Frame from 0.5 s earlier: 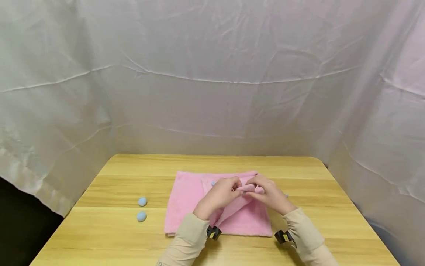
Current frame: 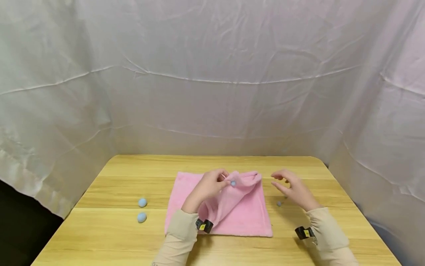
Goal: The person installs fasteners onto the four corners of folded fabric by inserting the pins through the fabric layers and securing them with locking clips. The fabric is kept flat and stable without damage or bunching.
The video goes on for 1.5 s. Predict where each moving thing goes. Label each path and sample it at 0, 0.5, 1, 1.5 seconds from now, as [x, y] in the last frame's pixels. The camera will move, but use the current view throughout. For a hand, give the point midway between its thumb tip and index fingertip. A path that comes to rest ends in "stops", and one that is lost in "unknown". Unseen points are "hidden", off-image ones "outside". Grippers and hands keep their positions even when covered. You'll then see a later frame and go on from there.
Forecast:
blue-headed fastener pin: [233, 183] [219, 180] [220, 184] [220, 188]
left hand: [232, 181] [215, 179] [213, 181] [217, 174]
right hand: [273, 180] [279, 197] [278, 204] [278, 208]

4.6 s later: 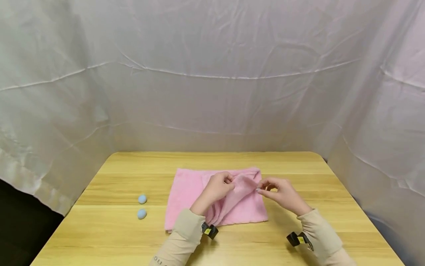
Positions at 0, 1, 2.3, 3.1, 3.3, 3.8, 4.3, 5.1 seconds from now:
blue round locking clip: [142, 199] [142, 199] [142, 199] [142, 199] [142, 199] [142, 199] [144, 199] [144, 185]
blue-headed fastener pin: [258, 190] [243, 193] hidden hidden hidden hidden hidden hidden
left hand: [236, 184] [238, 185] [242, 189] [205, 188] [184, 189] [148, 197] [148, 199] [149, 185]
right hand: [259, 191] [244, 193] stops

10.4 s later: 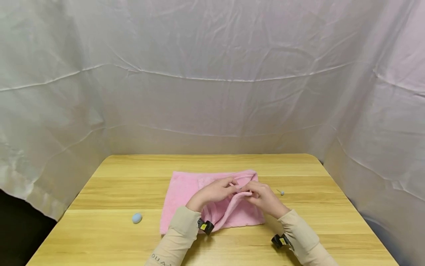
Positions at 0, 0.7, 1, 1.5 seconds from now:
right hand: [242, 195] [242, 195] [243, 195] [262, 179]

